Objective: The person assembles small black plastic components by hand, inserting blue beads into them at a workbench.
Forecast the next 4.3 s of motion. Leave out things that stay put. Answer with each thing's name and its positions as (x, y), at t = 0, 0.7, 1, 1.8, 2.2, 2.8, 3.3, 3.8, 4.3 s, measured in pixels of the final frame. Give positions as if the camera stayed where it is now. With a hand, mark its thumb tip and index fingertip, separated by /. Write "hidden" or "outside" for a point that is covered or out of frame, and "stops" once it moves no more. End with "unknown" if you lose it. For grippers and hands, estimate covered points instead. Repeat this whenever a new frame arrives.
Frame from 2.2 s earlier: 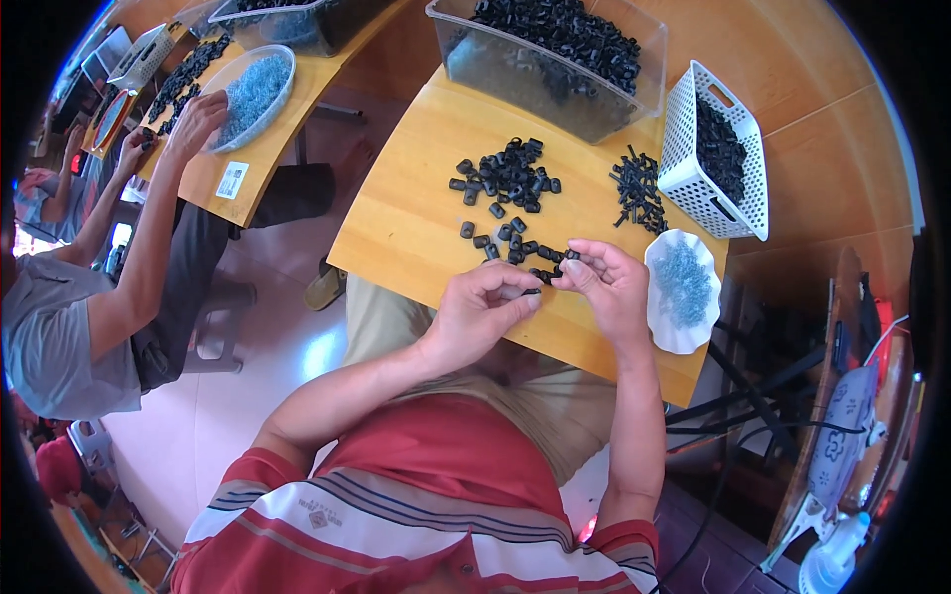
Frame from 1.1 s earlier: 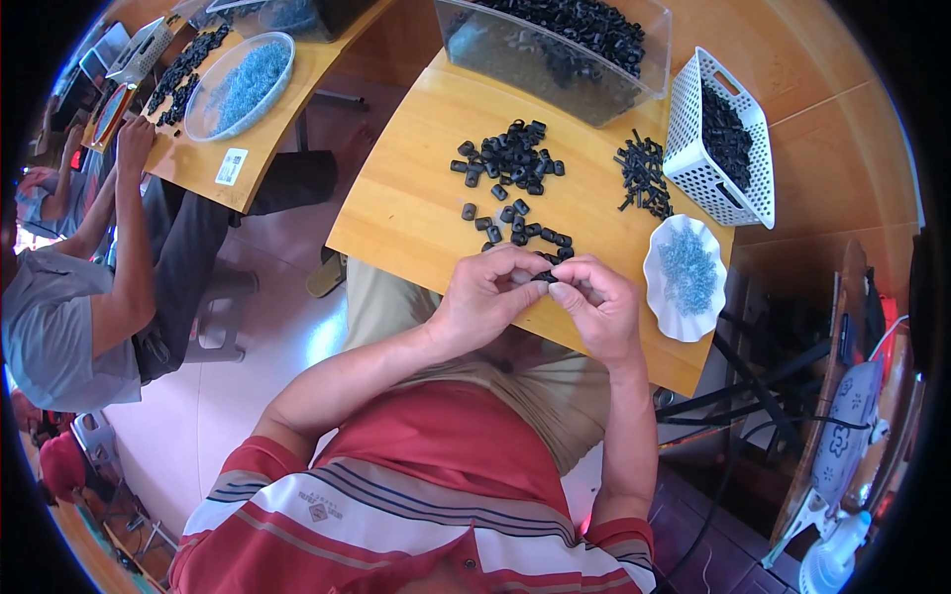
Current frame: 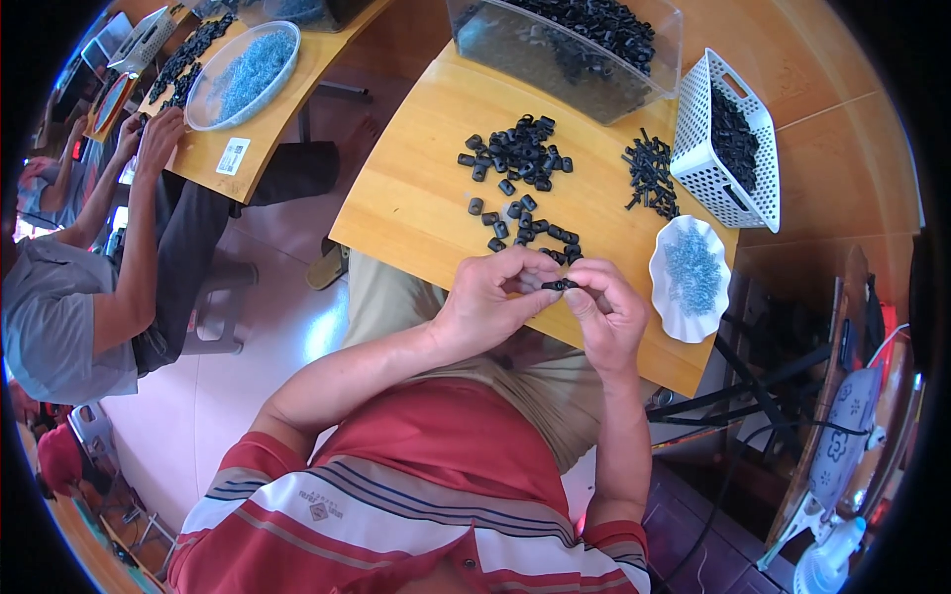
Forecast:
black plastic cord-lock housing: (551, 287) (543, 287) (543, 286) (551, 298) (551, 308) hidden hidden hidden hidden
black plastic cord-lock housing: hidden hidden hidden hidden hidden hidden hidden (574, 197) (546, 279)
left hand: (551, 291)/(550, 268) (546, 296)/(543, 271) (542, 291)/(539, 271) (546, 305)/(550, 287) (550, 314)/(554, 298) (536, 296)/(543, 273) (529, 301)/(537, 287) (525, 289)/(527, 273) (542, 287)/(544, 265)
right hand: (567, 288)/(573, 277) (556, 298)/(558, 286) (563, 289)/(553, 282) (564, 296)/(558, 290) (563, 300)/(564, 297) (729, 191)/(732, 186) (578, 179)/(583, 148) (574, 210)/(582, 191) (553, 302)/(558, 276)

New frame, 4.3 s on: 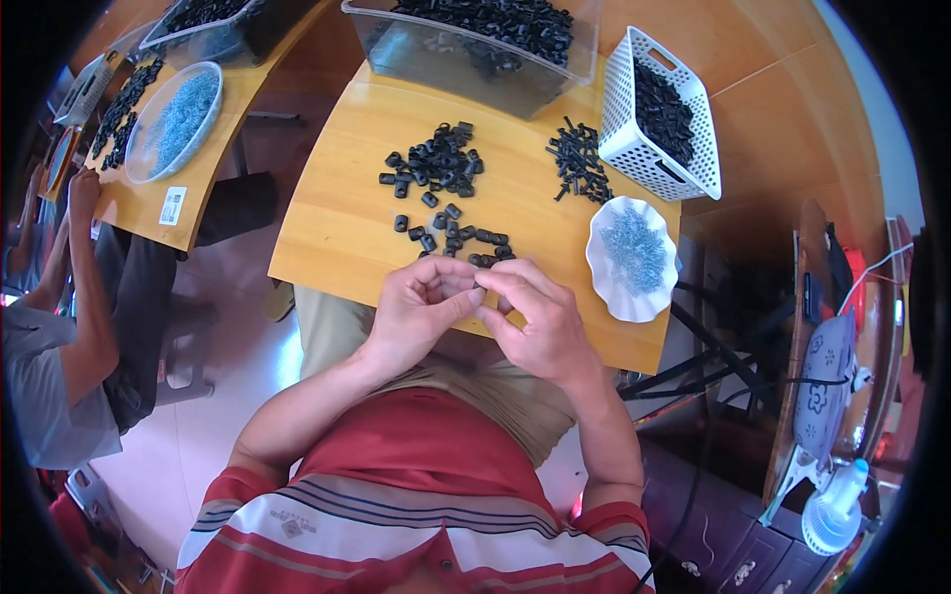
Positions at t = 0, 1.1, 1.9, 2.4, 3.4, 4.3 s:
black plastic cord-lock housing: (478, 285) (492, 306) (500, 304) (498, 306) (503, 308) (476, 285)
tiny translucent blue bead: hidden hidden hidden (621, 280) (513, 294) (480, 282)
left hand: (475, 293)/(475, 271) (489, 315)/(491, 299) (496, 313)/(499, 298) (492, 315)/(496, 300) (502, 317)/(499, 283) (478, 294)/(475, 272)
right hand: (490, 306)/(488, 281) (620, 277)/(620, 273) (622, 288)/(620, 278) (622, 286)/(624, 273) (514, 300)/(522, 285) (490, 286)/(489, 276)

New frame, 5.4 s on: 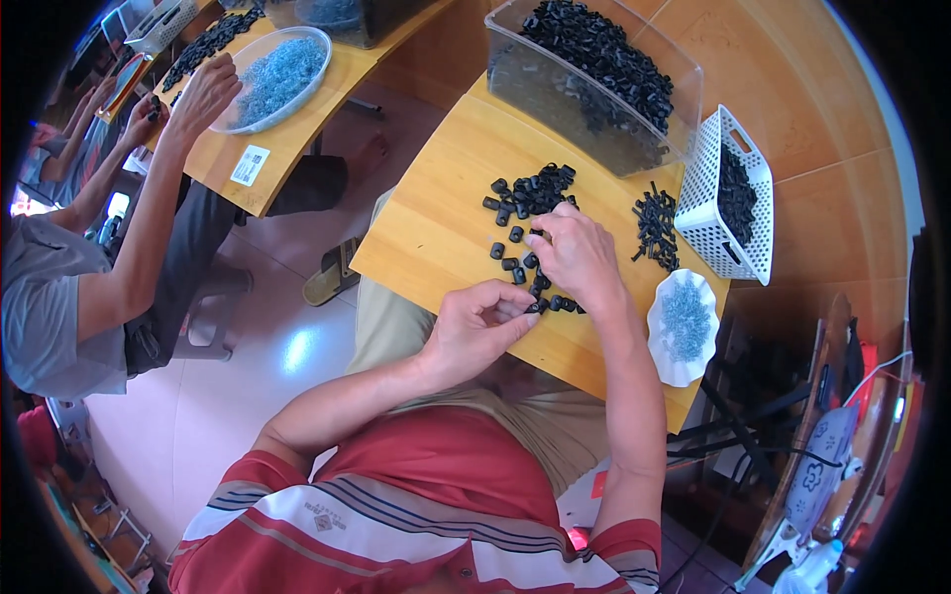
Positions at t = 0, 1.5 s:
small black plastic component: (535, 233) (553, 246)
right hand: (536, 237)/(537, 227) (556, 252)/(557, 243)

